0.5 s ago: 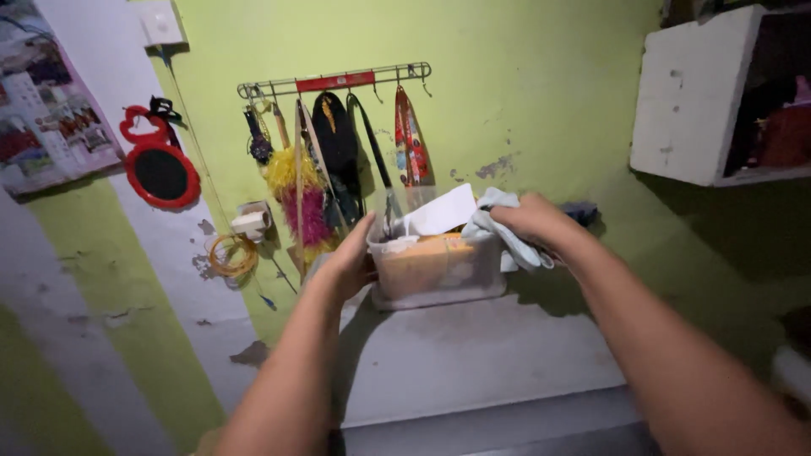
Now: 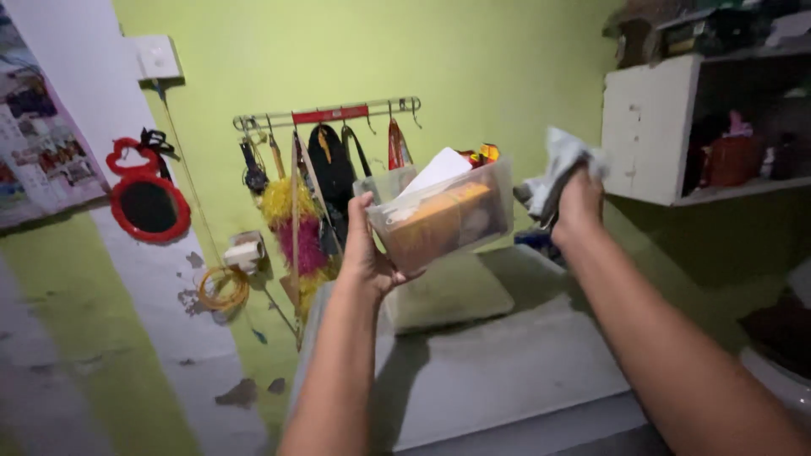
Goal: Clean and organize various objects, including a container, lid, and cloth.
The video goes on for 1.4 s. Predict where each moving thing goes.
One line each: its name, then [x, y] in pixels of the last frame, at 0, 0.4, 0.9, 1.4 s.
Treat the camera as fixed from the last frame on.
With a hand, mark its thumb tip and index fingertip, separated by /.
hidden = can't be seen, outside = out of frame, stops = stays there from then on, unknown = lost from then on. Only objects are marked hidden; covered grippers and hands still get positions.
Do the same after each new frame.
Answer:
clear plastic container with packets and papers: [440, 213] [438, 197] [437, 196] [431, 188]
light blue-grey cloth: [558, 175] [525, 210] hidden hidden
left hand: [365, 194]/[383, 210] [361, 185]/[400, 202] [346, 184]/[404, 184] [342, 185]/[395, 179]
right hand: [556, 148]/[541, 161] [520, 190]/[487, 177] [483, 188]/[444, 173] [460, 194]/[423, 185]

